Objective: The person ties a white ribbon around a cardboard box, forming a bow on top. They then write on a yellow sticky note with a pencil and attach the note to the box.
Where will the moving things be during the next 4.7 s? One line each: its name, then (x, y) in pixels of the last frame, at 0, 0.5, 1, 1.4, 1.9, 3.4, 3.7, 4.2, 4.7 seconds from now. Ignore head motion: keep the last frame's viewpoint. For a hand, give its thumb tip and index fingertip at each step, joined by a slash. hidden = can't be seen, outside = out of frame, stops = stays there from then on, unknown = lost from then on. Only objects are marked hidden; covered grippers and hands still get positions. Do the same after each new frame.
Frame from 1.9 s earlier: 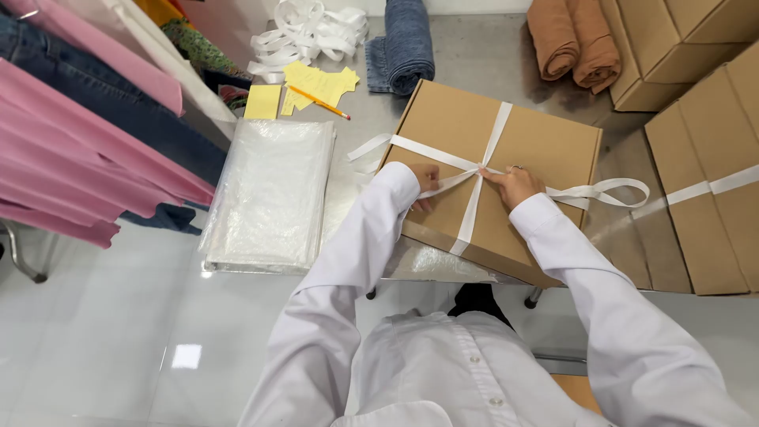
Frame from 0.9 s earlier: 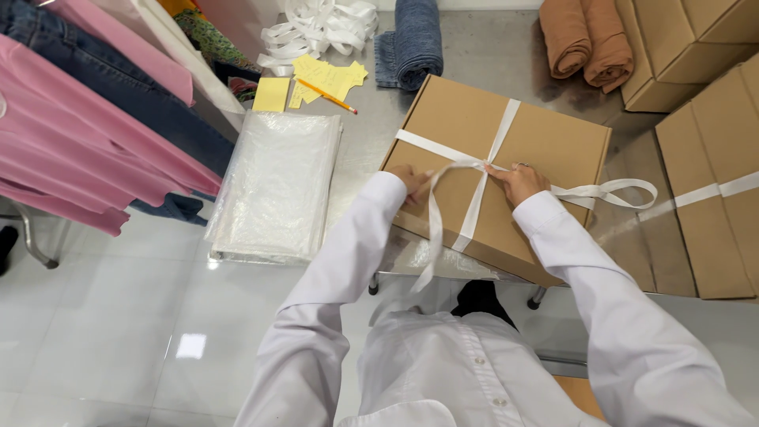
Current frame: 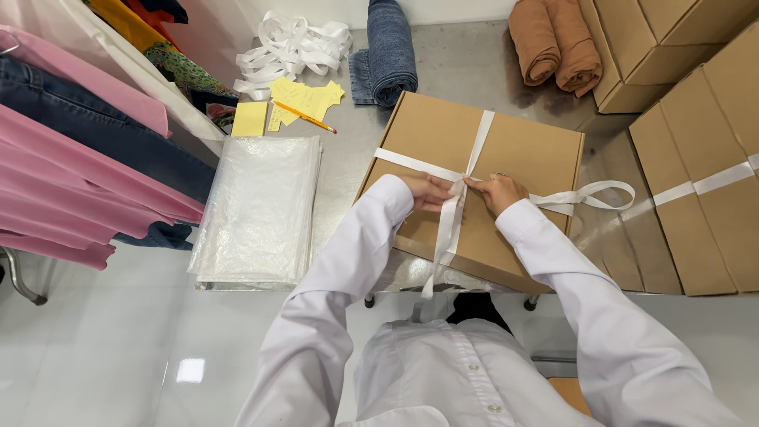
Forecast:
left hand: (457, 195)/(457, 192) (446, 143)/(450, 146) (452, 135)/(449, 138) (458, 139)/(456, 139) (466, 166)/(474, 153) stops
right hand: (486, 190)/(463, 182) (483, 194)/(462, 185) (482, 195)/(459, 186) (481, 194)/(459, 186) (483, 195)/(461, 187) (563, 242)/(562, 241) (556, 283)/(569, 263) (576, 265)/(580, 269) (515, 233)/(521, 220)

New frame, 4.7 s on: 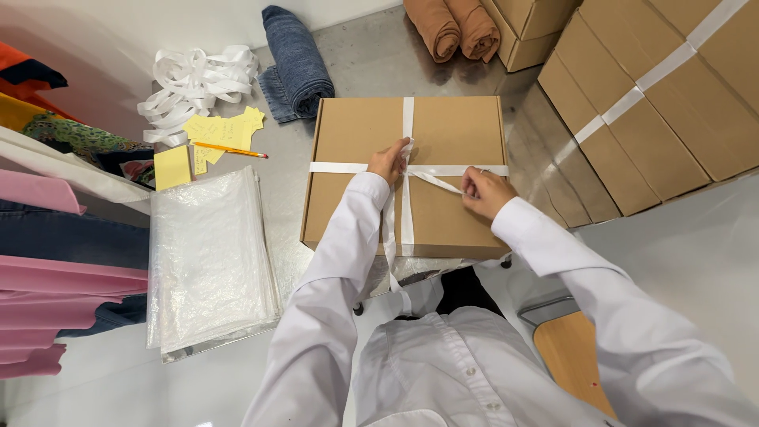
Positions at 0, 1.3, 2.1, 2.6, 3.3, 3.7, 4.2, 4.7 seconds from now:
right hand: (464, 202)/(465, 189) (427, 168)/(426, 182) (436, 220)/(443, 182) (429, 180)/(433, 173) (425, 143)/(425, 146) (420, 134)/(420, 130) (410, 143)/(416, 135) (414, 134)/(410, 132)

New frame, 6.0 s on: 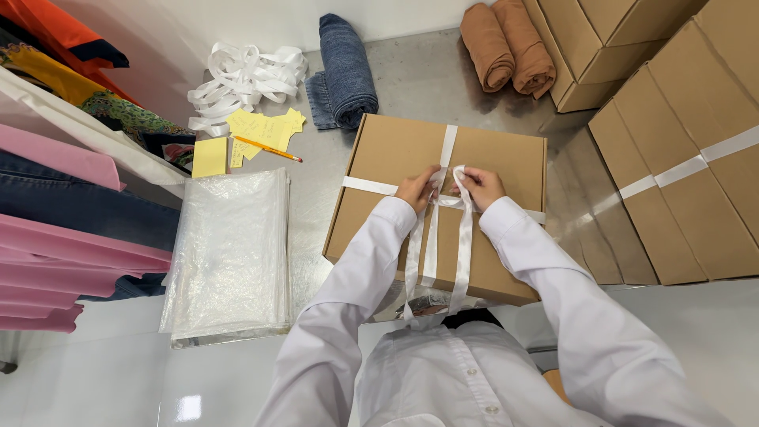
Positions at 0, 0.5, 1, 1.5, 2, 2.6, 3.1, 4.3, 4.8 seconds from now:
left hand: (433, 183)/(440, 169) (440, 187)/(436, 178) (440, 188)/(435, 170) (437, 187)/(433, 159) (437, 191)/(437, 182) (435, 190)/(438, 183) (437, 185)/(440, 173) (428, 179)/(431, 171) (396, 191)/(398, 185)
right hand: (458, 176)/(455, 169) (448, 179)/(457, 171) (443, 182)/(441, 173) (432, 190)/(429, 178) (441, 181)/(436, 179) (447, 185)/(445, 189) (449, 188)/(444, 191) (461, 185)/(457, 180) (478, 183)/(482, 181)

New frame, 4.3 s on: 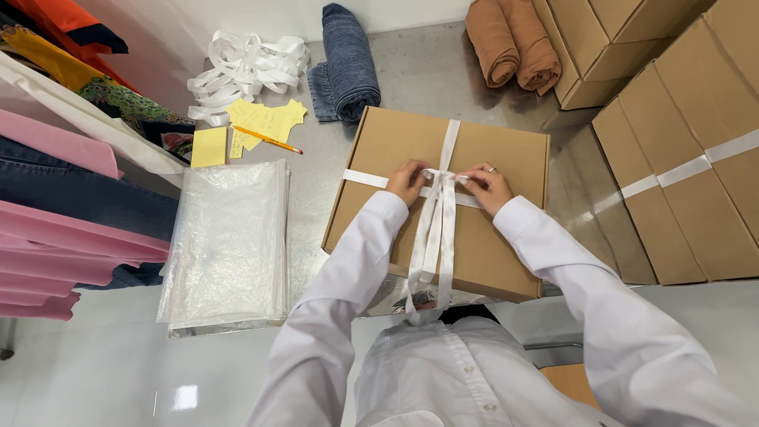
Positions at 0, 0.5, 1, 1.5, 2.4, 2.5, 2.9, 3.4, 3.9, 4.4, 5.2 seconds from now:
white ribbon: (442, 181) (434, 187) (429, 193) (435, 194) (439, 192) (437, 190) (437, 190) (438, 190) (436, 193) (439, 195) (446, 187)
left hand: (427, 174)/(431, 167) (395, 185)/(396, 180) (390, 174)/(391, 171) (404, 174)/(398, 166) (403, 170)/(397, 175) (399, 176)/(385, 175) (432, 228)/(417, 226) (417, 188)/(412, 195) (421, 136)/(423, 141) (430, 133)/(427, 138) (445, 167)/(436, 145)
right hand: (460, 181)/(456, 175) (477, 179)/(482, 177) (483, 197)/(490, 196) (481, 192)/(490, 196) (494, 193)/(504, 192) (489, 193)/(505, 192) (449, 236)/(459, 233) (476, 197)/(479, 195) (482, 147)/(475, 158) (477, 143)/(474, 145) (456, 167)/(465, 152)

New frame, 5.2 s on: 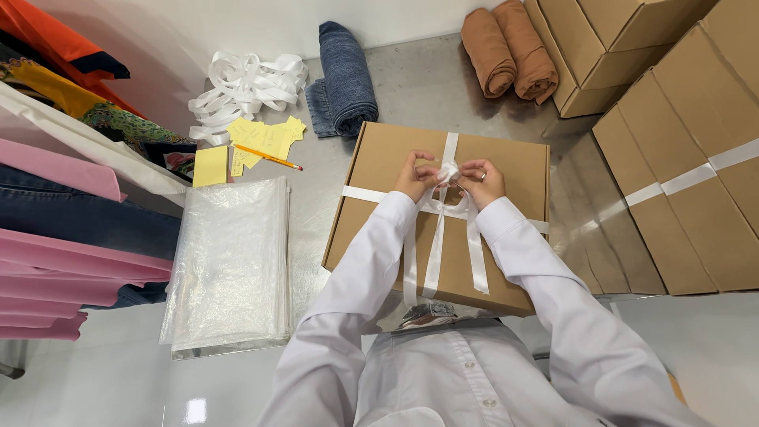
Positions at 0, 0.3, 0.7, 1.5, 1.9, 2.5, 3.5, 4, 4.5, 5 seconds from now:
left hand: (444, 177)/(433, 156) (450, 183)/(447, 175) (442, 179)/(420, 168) (436, 188)/(429, 172) (440, 177)/(436, 172) (444, 176)/(422, 170) (432, 166)/(428, 155) (417, 154)/(411, 147) (416, 144)/(409, 140) (412, 170)/(409, 166)
right hand: (455, 178)/(463, 163) (442, 180)/(447, 167) (438, 177)/(437, 172) (452, 193)/(444, 191) (447, 201)/(436, 199) (443, 198)/(437, 199) (447, 228)/(436, 226) (461, 231)/(458, 236) (469, 235)/(465, 242) (487, 217)/(487, 204)

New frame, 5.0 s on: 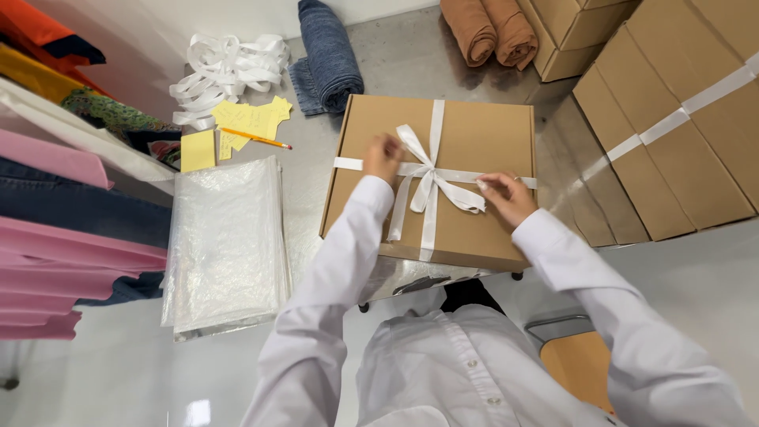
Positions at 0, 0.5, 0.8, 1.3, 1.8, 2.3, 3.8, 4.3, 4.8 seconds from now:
left hand: (402, 148)/(399, 144) (421, 190)/(412, 190) (421, 199)/(411, 194) (399, 191)/(394, 188) (433, 210)/(424, 208) (374, 190)/(369, 191) (332, 196)/(324, 191) (302, 207)/(307, 204) (231, 184)/(241, 185)
right hand: (478, 187)/(477, 176) (467, 184)/(466, 178) (441, 211)/(439, 206) (472, 186)/(470, 185) (475, 195)/(479, 189) (517, 178)/(527, 167) (510, 152)/(512, 146) (431, 141)/(422, 138) (290, 158)/(291, 158)

